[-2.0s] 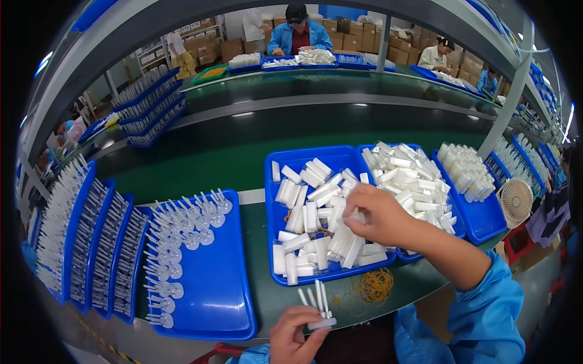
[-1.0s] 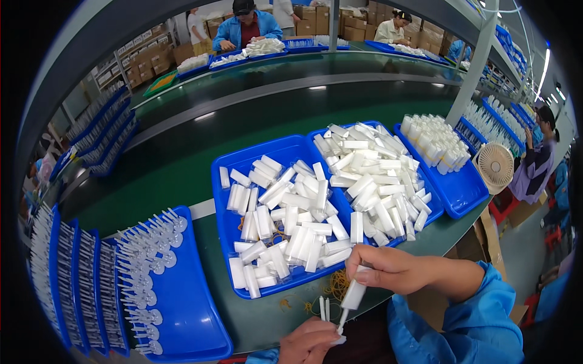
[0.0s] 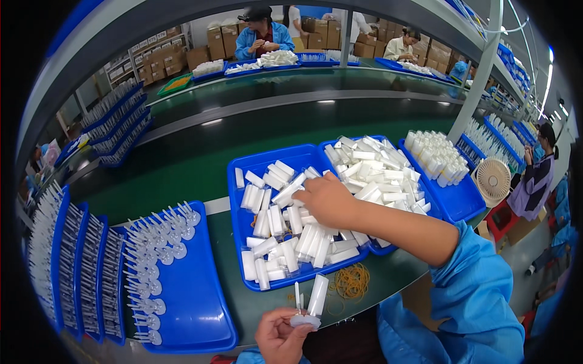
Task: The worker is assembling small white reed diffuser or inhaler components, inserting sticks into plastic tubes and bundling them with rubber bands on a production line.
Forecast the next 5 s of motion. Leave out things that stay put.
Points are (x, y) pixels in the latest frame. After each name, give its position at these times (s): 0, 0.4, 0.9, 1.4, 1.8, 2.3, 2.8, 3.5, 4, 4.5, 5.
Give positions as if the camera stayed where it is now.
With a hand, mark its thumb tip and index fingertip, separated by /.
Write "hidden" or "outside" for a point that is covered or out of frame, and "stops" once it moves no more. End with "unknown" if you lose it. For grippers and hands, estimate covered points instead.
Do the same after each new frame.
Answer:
clear pronged plastic base: (305, 320) (324, 318) (328, 315) (333, 334) (306, 321) (312, 322) (326, 317) (329, 326) (315, 327) (295, 328) (338, 319)
white plastic tube: (318, 296) (339, 297) (341, 296) (330, 295) (322, 294) (326, 301) (343, 296) (347, 308) hidden hidden hidden
white plastic tube: hidden (332, 245) (339, 263) (341, 316) (310, 296) (318, 298) (331, 293) hidden hidden hidden hidden
white plastic tube: hidden hidden hidden hidden hidden (316, 220) (332, 257) (343, 284) (319, 301) (302, 298) (348, 294)
left hand: (305, 323)/(294, 312) (324, 321)/(324, 318) (326, 316)/(328, 312) (332, 332)/(324, 327) (307, 321)/(296, 315) (313, 324)/(310, 319) (325, 317)/(326, 316) (330, 330)/(330, 330) (314, 325)/(303, 319) (293, 325)/(290, 319) (335, 320)/(336, 319)
right hand: (311, 203)/(303, 198) (328, 240)/(328, 237) (334, 263)/(334, 255) (337, 316)/(336, 308) (305, 232)/(292, 232) (311, 224)/(296, 196) (329, 249)/(318, 246) (343, 286)/(340, 279) (312, 295)/(306, 287) (289, 199)/(280, 190) (335, 250)/(317, 240)

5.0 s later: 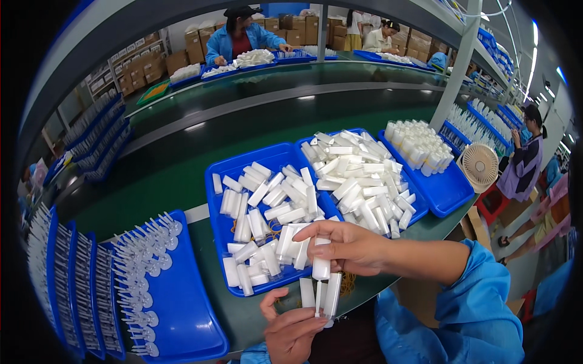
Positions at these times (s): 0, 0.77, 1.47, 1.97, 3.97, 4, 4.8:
clear pronged plastic base: (323, 320) (332, 337) (338, 327) (343, 349) (282, 315) (281, 316) (293, 332)
white plastic tube: (322, 258) (342, 289) (354, 292) (355, 329) hidden hidden hidden
yellow rubber band: hidden hidden hidden hidden (338, 277) (338, 278) (342, 294)
left hand: (321, 322)/(321, 321) (326, 338)/(331, 338) (342, 328)/(320, 317) (338, 340)/(320, 319) (310, 301)/(300, 298) (310, 303)/(299, 300) (321, 352)/(303, 321)
right hand: (314, 251)/(296, 241) (334, 282)/(331, 276) (349, 290)/(346, 289) (354, 330)/(345, 327) (330, 275)/(333, 270) (329, 279)/(332, 274) (378, 256)/(348, 283)

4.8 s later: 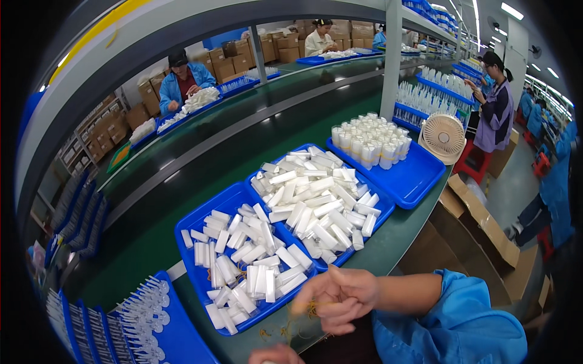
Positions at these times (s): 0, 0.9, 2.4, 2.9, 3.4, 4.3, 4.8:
clear pronged plastic base: hidden hidden (158, 362) outside (303, 347) (280, 350) (266, 356)
white plastic tube: hidden hidden hidden (268, 249) (296, 295) (276, 331) (263, 333)
left hand: outside/(274, 352) (326, 350)/(299, 325) outside/(161, 363) outside (303, 350)/(301, 347) (282, 352)/(269, 349) (267, 356)/(261, 351)
right hand: (323, 285)/(298, 315) (330, 355)/(316, 342) (262, 249)/(254, 245) (265, 267)/(248, 233) (290, 295)/(275, 276) (260, 313)/(261, 310) (237, 258)/(237, 253)

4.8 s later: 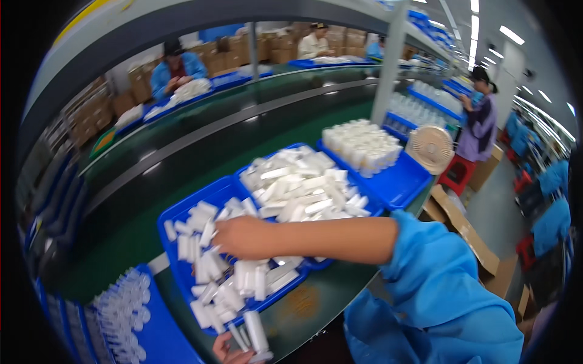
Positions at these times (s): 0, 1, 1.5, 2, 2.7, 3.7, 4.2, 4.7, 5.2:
clear pronged plastic base: (260, 357) (287, 350) (256, 356) (243, 352) (270, 347) (276, 349) (273, 360) (254, 356) (261, 347)
white plastic tube: (256, 332) (297, 331) (261, 328) hidden hidden hidden hidden hidden hidden
white plastic tube: hidden (281, 310) (245, 331) (237, 327) (272, 323) (282, 330) hidden hidden hidden
white plastic tube: hidden hidden hidden (225, 248) (249, 275) (263, 305) (266, 345) (243, 329) (255, 320)
white plastic tube: hidden hidden hidden hidden hidden hidden hidden (218, 238) (235, 282)
left hand: (261, 356)/(254, 351) (289, 356)/(288, 352) (259, 354)/(249, 353) (249, 352)/(239, 346) (277, 349)/(269, 346) (272, 350)/(274, 349) (269, 358)/(256, 355) (251, 351)/(238, 349) (264, 349)/(258, 346)
right hand: (227, 252)/(227, 247) (273, 306)/(275, 302) (240, 283)/(210, 285) (230, 259)/(220, 257) (236, 263)/(237, 263) (245, 295)/(254, 300) (248, 336)/(249, 336) (223, 239)/(217, 234) (227, 278)/(216, 269)

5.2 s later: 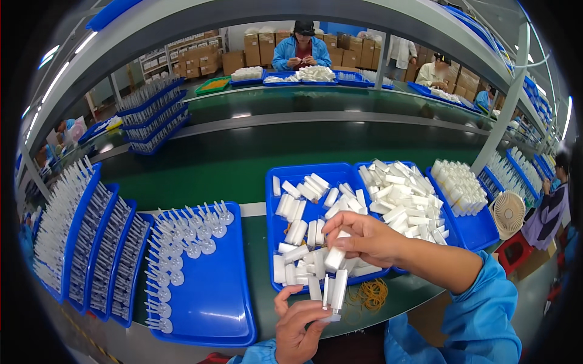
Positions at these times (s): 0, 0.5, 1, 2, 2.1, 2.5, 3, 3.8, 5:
clear pronged plastic base: (329, 316) (343, 323) (358, 344) (342, 361) (330, 358) (332, 351) (299, 342) (302, 334) (348, 322)
white plastic tube: (339, 289) (357, 299) hidden hidden hidden hidden hidden hidden hidden
white plastic tube: (338, 250) (355, 275) (376, 301) hidden hidden hidden hidden hidden hidden
yellow rubber band: hidden hidden hidden hidden hidden hidden (357, 297) (327, 318) (346, 328)
left hand: (330, 318)/(326, 314) (344, 325)/(342, 322) (353, 347)/(356, 345) outside/(360, 350) outside/(348, 358) outside/(347, 352) (330, 339)/(321, 332) (330, 347)/(321, 336) (360, 326)/(327, 278)
right hand: (335, 244)/(324, 234) (353, 269)/(352, 265) (371, 301)/(368, 297) outside (373, 336)/(370, 331) (373, 306)/(374, 301) (363, 305)/(358, 292) (341, 318)/(336, 310) outside/(355, 359)

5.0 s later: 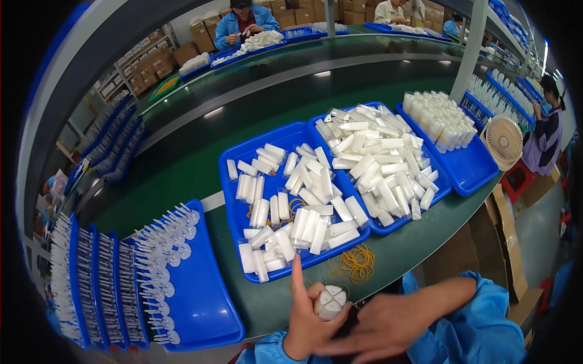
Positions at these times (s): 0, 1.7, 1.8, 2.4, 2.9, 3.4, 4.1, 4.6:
clear pronged plastic base: (331, 304) (450, 153) (447, 152) hidden hidden hidden hidden hidden
clear pronged plastic base: hidden hidden hidden (163, 292) (276, 316) (276, 305) (271, 303) (270, 302)
left hand: (347, 305)/(296, 259) (183, 297)/(173, 281) (182, 297)/(172, 282) (172, 297)/(163, 286) (281, 323)/(278, 319) (287, 308)/(282, 305) (285, 305)/(278, 300) (285, 306)/(277, 298)
right hand: (364, 356)/(338, 348) (450, 146)/(453, 138) (446, 147)/(450, 138) (446, 204)/(450, 191) (443, 190)/(444, 179) (431, 169)/(431, 156) (422, 180)/(424, 167) (426, 181)/(430, 164)

